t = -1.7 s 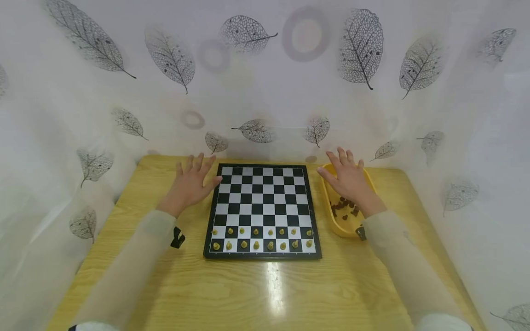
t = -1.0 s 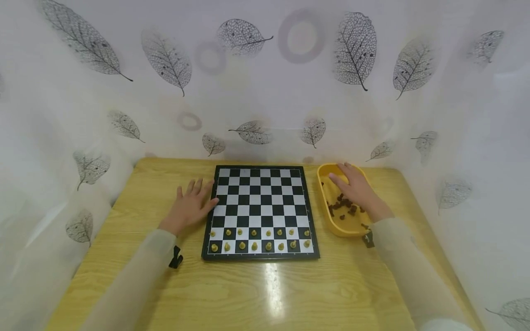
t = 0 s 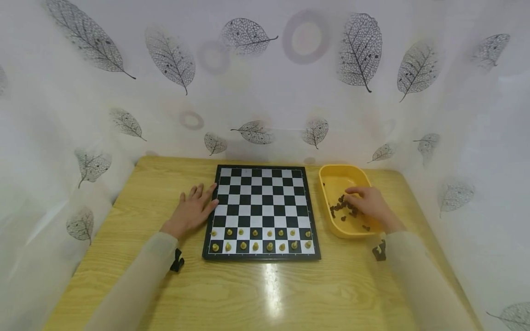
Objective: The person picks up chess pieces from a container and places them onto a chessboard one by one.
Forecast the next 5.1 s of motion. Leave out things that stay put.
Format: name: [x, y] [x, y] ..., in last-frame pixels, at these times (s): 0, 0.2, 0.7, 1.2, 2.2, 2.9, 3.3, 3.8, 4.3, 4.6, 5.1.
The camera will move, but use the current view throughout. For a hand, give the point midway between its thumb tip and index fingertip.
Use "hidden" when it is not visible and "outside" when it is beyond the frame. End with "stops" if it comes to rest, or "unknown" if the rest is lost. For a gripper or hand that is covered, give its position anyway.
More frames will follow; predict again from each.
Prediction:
dark brown chess piece: [341, 199] [341, 199] [341, 199] [340, 199] [331, 180] [306, 169] [290, 171] [273, 170] [264, 169] [259, 169] [255, 170]
right hand: [346, 194] [344, 197] [342, 198] [341, 197] [331, 178] [306, 169] [289, 169] [272, 168] [262, 167] [258, 167] [255, 168]

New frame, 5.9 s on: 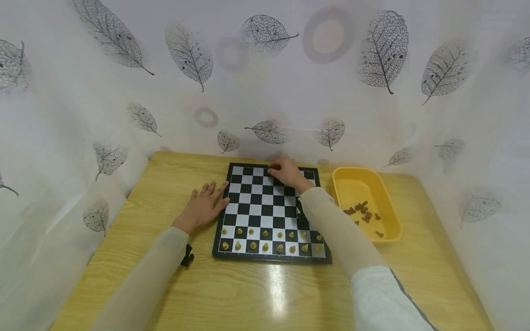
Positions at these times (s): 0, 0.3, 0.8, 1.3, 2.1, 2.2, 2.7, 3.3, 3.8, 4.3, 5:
right hand: [268, 168] [268, 168] [281, 161] [305, 160] [349, 175] [352, 178] [357, 191] [357, 207] [354, 210] stops

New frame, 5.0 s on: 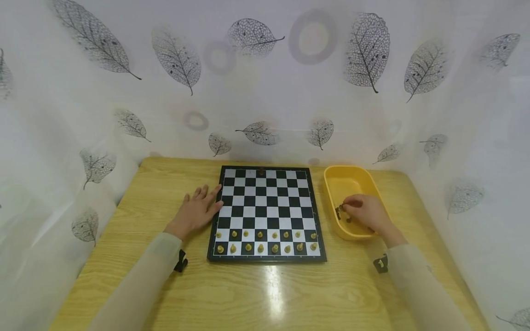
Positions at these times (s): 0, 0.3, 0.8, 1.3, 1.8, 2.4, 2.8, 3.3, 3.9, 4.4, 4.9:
dark brown chess piece: [341, 207] [343, 200] [338, 188] [324, 183] [303, 175] [288, 172] [283, 171] stops
right hand: [344, 205] [345, 200] [340, 189] [323, 183] [304, 175] [289, 170] [284, 170] [281, 171] [282, 171] [282, 171] [302, 161]

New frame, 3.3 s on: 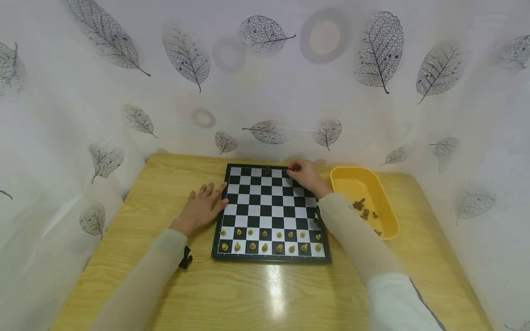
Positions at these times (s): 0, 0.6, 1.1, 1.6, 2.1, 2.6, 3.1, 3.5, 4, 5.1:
dark brown chess piece: hidden hidden hidden hidden [362, 203] [362, 203] [362, 203] [362, 203] [361, 202] [347, 186]
right hand: [287, 170] [288, 170] [288, 170] [309, 161] [339, 169] [359, 183] [363, 195] [362, 199] [362, 200] [351, 183]

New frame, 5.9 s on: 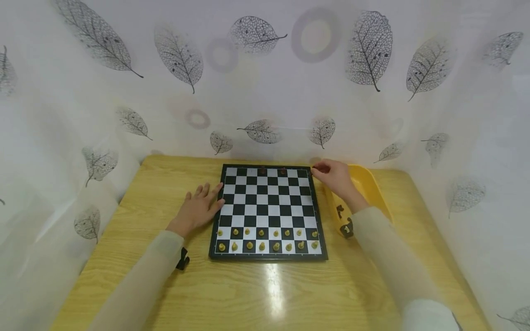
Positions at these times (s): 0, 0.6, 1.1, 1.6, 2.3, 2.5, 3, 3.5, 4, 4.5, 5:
dark brown chess piece: [312, 169] [293, 165] [280, 164] [274, 166] [273, 169] stops
right hand: [313, 169] [291, 163] [279, 163] [273, 164] [271, 167] [271, 167] [271, 167] [271, 168] [271, 168] [276, 163] [303, 157]

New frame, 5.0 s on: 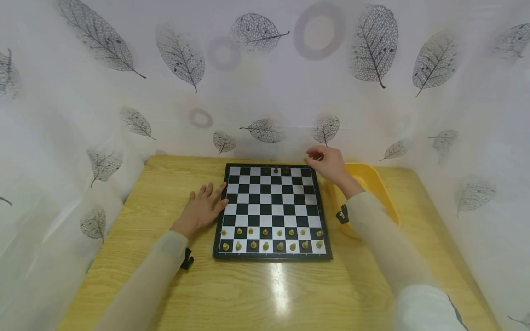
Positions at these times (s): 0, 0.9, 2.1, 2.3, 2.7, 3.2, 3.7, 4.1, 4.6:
right hand: [306, 156] [353, 175] [357, 196] [356, 197] [354, 197] [351, 197] stops

